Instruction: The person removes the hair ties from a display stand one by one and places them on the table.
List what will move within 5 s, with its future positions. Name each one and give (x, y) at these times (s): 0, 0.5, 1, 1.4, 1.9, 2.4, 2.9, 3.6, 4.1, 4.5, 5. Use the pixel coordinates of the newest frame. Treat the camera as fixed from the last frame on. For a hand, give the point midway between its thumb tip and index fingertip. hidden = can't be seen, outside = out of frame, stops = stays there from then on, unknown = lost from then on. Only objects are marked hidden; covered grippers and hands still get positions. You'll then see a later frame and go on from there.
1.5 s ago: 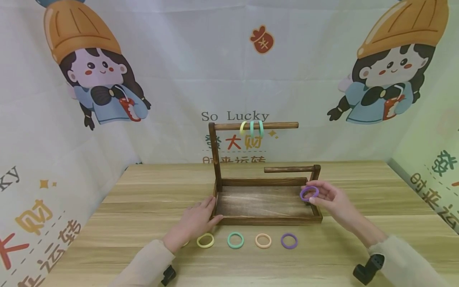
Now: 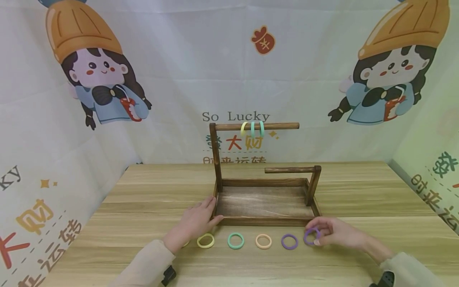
right hand: (299, 229) (302, 231) (304, 212) (300, 191) (296, 171) (291, 152) (288, 136) (273, 122) (260, 123) (255, 125) (252, 129)

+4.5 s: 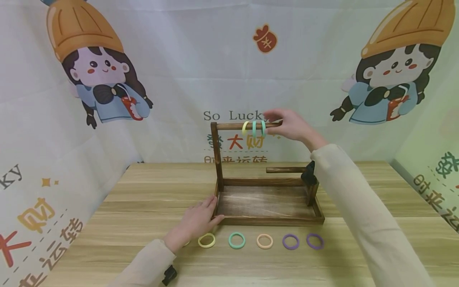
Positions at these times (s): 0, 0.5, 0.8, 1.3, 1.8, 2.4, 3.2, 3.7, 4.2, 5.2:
mint green hair tie: (263, 128) (263, 127) (263, 127) (264, 128) (271, 127) (281, 125) (297, 125) (305, 126) (313, 129) (326, 148)
right hand: (256, 124) (253, 129) (253, 130) (254, 130) (260, 129) (269, 128) (283, 127) (290, 126) (298, 129) (312, 146)

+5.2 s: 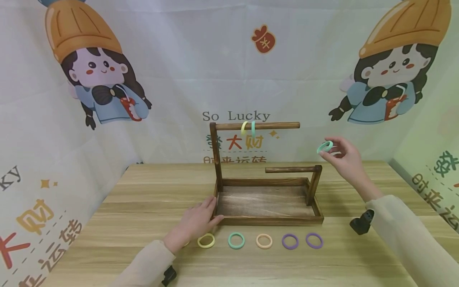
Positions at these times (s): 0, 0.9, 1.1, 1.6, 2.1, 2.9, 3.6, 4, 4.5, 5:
mint green hair tie: (325, 147) (334, 164) (336, 169) (335, 183) (335, 199) (337, 222) (339, 234) stops
right hand: (311, 145) (319, 160) (320, 165) (320, 178) (321, 193) (321, 214) (324, 222) (326, 210) (327, 176) (322, 153)

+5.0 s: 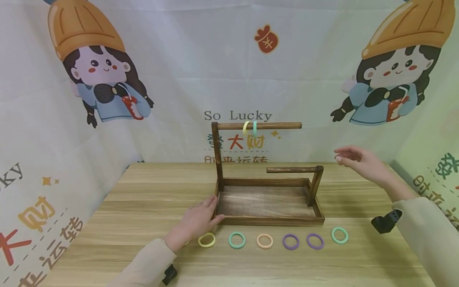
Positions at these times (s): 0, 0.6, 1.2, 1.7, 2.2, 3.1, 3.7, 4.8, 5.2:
mint green hair tie: (255, 128) (255, 128) (255, 128) (255, 128) (255, 128) (255, 128) (255, 127) (268, 126) (278, 125)
right hand: (323, 154) (308, 138) (291, 130) (276, 125) (260, 122) (247, 123) (244, 128) (257, 127) (266, 126)

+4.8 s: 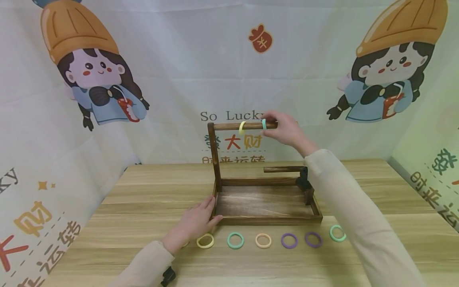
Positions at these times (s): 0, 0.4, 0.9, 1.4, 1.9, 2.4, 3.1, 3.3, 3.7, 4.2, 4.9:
mint green hair tie: (264, 125) (274, 124) (284, 124) (294, 124) (300, 124) (313, 126) (324, 139) (326, 144) (329, 154) (335, 167) (347, 184)
right hand: (253, 127) (262, 126) (272, 125) (280, 125) (287, 126) (297, 127) (309, 137) (311, 141) (315, 150) (320, 162) (331, 178)

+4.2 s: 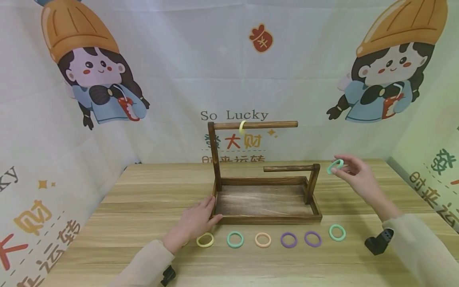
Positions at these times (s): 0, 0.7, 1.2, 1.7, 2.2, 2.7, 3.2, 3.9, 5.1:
mint green hair tie: (335, 167) (346, 183) (358, 195) (361, 208) (359, 224) stops
right hand: (320, 162) (331, 177) (341, 188) (345, 200) (343, 215) (343, 216) (343, 190) (326, 155) (293, 119)

